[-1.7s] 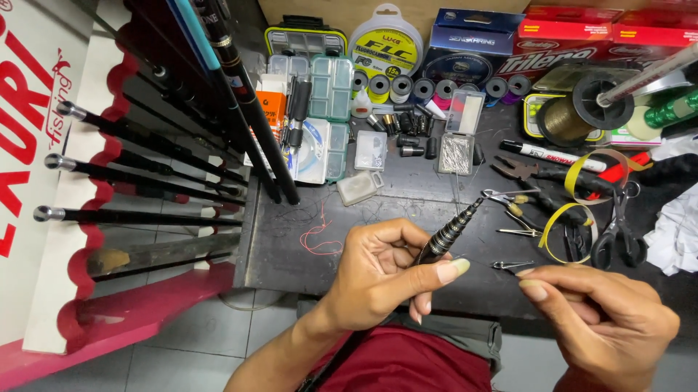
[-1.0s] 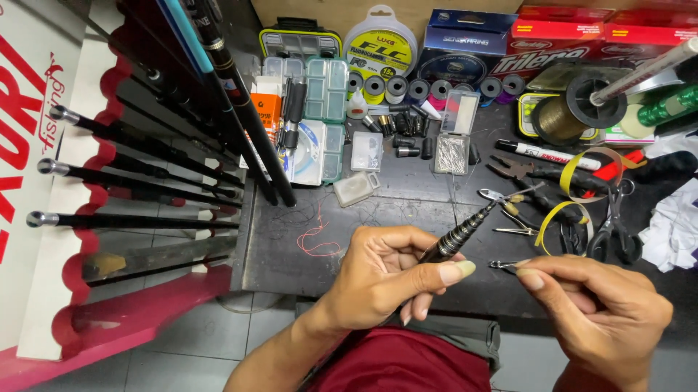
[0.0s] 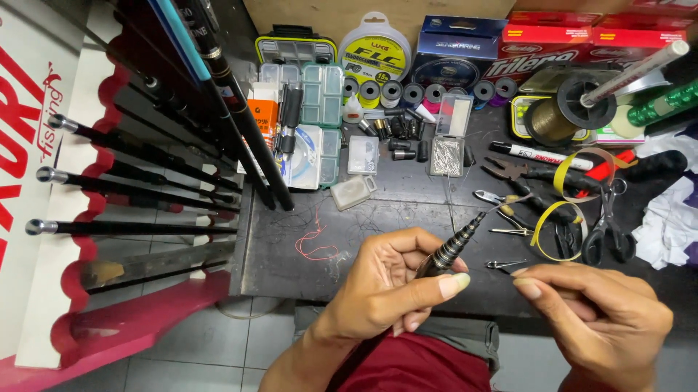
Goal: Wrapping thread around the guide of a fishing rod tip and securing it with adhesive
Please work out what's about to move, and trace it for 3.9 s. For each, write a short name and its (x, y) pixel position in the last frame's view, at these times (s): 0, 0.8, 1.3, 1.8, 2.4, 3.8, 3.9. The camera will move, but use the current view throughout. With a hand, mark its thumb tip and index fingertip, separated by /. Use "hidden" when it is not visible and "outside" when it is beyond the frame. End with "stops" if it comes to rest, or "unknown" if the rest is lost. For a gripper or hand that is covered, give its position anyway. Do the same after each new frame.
black telescopic fishing rod: (429, 269) (421, 270) (421, 270) (421, 269) (421, 269) (329, 244) (328, 244)
thin metal needle tool: (448, 200) (448, 200) (448, 200) (448, 200) (448, 200) (404, 170) (406, 172)
thin dark wrapping thread: (502, 271) hidden hidden hidden hidden (379, 243) (378, 242)
left hand: (460, 282)/(460, 274) (467, 263)/(458, 265) (465, 260)/(456, 265) (461, 261)/(458, 260) (462, 259)/(456, 259) (367, 227)/(362, 233) (367, 227)/(362, 236)
right hand: (523, 276)/(529, 274) (512, 270)/(515, 270) (506, 275)/(497, 256) (472, 277)/(462, 258) (462, 270)/(451, 255) (417, 183)/(416, 178) (404, 182)/(407, 181)

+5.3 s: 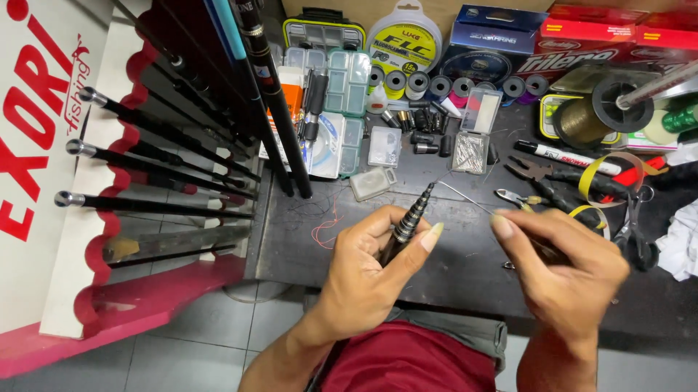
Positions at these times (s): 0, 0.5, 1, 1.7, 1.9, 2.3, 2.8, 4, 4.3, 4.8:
black telescopic fishing rod: (390, 250) (400, 261) (399, 263) (401, 263) (400, 260) (406, 259) (440, 272) (472, 282) (502, 255) (552, 215)
thin metal needle tool: (467, 199) (459, 268) (461, 267) (453, 269) (459, 253) (472, 223) (484, 196) (505, 194) (505, 194) hidden
thin dark wrapping thread: hidden hidden hidden hidden hidden hidden hidden (536, 292) (564, 271) (629, 222)
left hand: (434, 237)/(428, 239) (447, 250)/(440, 249) (444, 251)/(441, 251) (448, 252)/(441, 252) (446, 247)/(437, 252) (453, 250)/(444, 252) (490, 268)/(481, 263) (522, 299)/(484, 274) (549, 279)/(509, 261) (616, 235)/(559, 215)
right hand: (500, 216)/(501, 219) (493, 281)/(505, 282) (495, 280)/(506, 282) (490, 280)/(498, 283) (520, 275)/(529, 273) (480, 189)/(482, 197) (488, 196)/(488, 215) (569, 298)/(549, 291) (595, 285)/(577, 263) (646, 244)/(620, 213)

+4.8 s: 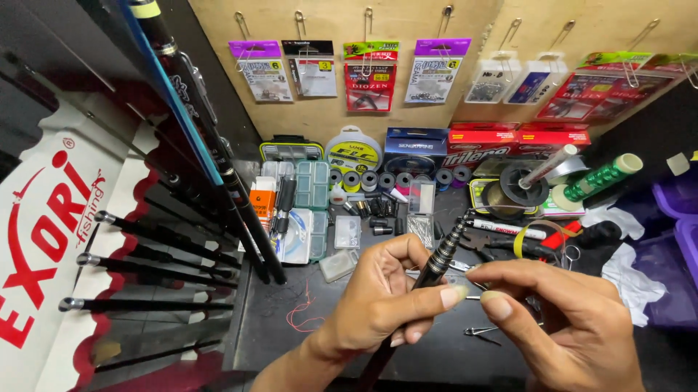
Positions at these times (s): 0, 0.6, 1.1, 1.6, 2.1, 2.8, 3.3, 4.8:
black telescopic fishing rod: (423, 283) (434, 250) (441, 257) (442, 249) (445, 245) (446, 241) (443, 243) (423, 268)
thin dark wrapping thread: (473, 283) (477, 255) (484, 263) (483, 262) (483, 255) (479, 249) (485, 252) (474, 246)
left hand: (458, 293)/(431, 282) (460, 261)/(440, 257) (468, 269)/(451, 265) (461, 262)/(446, 256) (461, 253)/(461, 256) (455, 247)/(472, 250) (465, 256)/(456, 239) (453, 230)/(468, 254)
right hand: (488, 298)/(476, 277) (493, 258)/(493, 263) (497, 266)/(497, 271) (496, 267)/(496, 269) (504, 262)/(501, 261) (500, 256)/(501, 255) (500, 254)/(499, 256) (494, 255)/(493, 260)

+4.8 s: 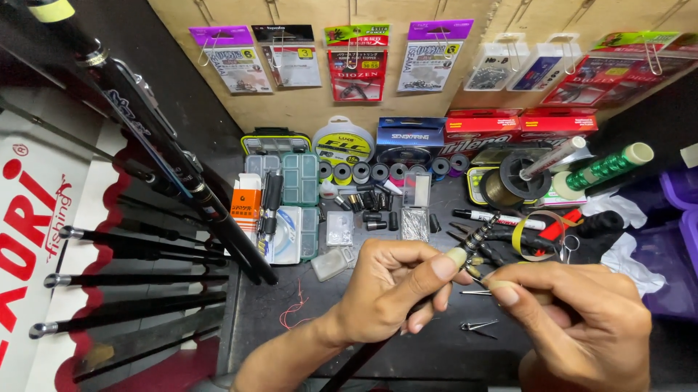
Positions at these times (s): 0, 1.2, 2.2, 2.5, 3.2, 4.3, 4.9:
black telescopic fishing rod: (420, 301) (434, 283) (439, 275) (439, 275) (429, 286) (418, 275) (417, 271)
thin dark wrapping thread: (476, 273) (485, 289) (482, 281) (482, 279) (477, 283) (472, 277) (470, 271)
left hand: (453, 260)/(469, 283) (469, 299)/(438, 274) (464, 291)/(465, 276) (463, 291)/(466, 276) (473, 304)/(470, 267) (465, 279)/(465, 270) (463, 268)/(460, 266)
right hand: (498, 283)/(496, 286) (496, 290)/(496, 289) (493, 285)/(496, 288) (496, 281)/(495, 283) (488, 280)/(488, 277) (483, 284)/(482, 284) (481, 280)/(483, 286)

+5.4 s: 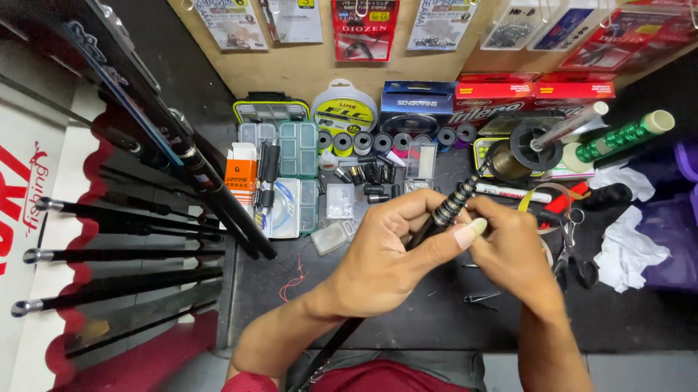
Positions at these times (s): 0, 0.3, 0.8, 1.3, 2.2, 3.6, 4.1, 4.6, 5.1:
black telescopic fishing rod: (422, 234) (401, 235) (366, 265) (341, 277) (379, 293) (419, 302) (415, 307) (388, 302) (382, 312)
thin metal needle tool: hidden hidden hidden hidden hidden (487, 363) (509, 355) hidden hidden
thin dark wrapping thread: (466, 259) (450, 270) (420, 295) (394, 304) hidden hidden hidden hidden hidden
left hand: (470, 232)/(465, 230) (449, 234)/(453, 228) (414, 260)/(416, 253) (387, 275)/(388, 264) (424, 290)/(427, 278) (472, 295)/(467, 290) (470, 296)/(465, 294) (435, 297)/(436, 286) (429, 309)/(428, 300)
right hand: (463, 220)/(463, 220) (437, 239)/(433, 229) (406, 257)/(410, 247) (376, 236)/(381, 232) (417, 253)/(420, 265) (515, 332)/(524, 327) (540, 335)/(543, 325) (437, 237)/(438, 241) (423, 246)/(434, 248)

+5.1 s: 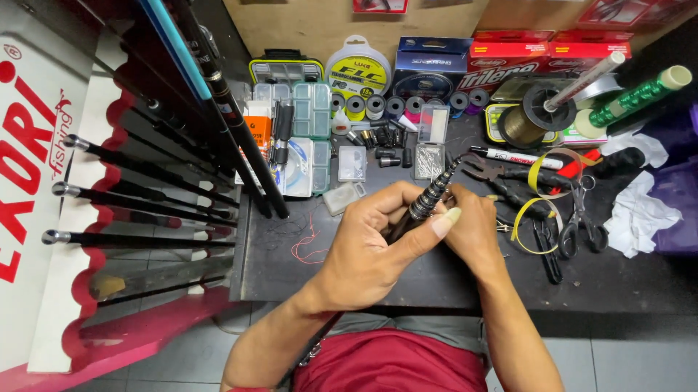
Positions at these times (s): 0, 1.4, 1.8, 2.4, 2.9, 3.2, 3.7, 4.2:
black telescopic fishing rod: (399, 229) (403, 219) (419, 228) (435, 238) (436, 226) (425, 229) (421, 262) (417, 260)
left hand: (446, 221)/(444, 217) (450, 211)/(441, 213) (466, 222)/(457, 223) (485, 246)/(481, 227) (462, 239)/(439, 226) (442, 241)/(427, 240) (435, 270)/(433, 272) (429, 264)/(434, 267)

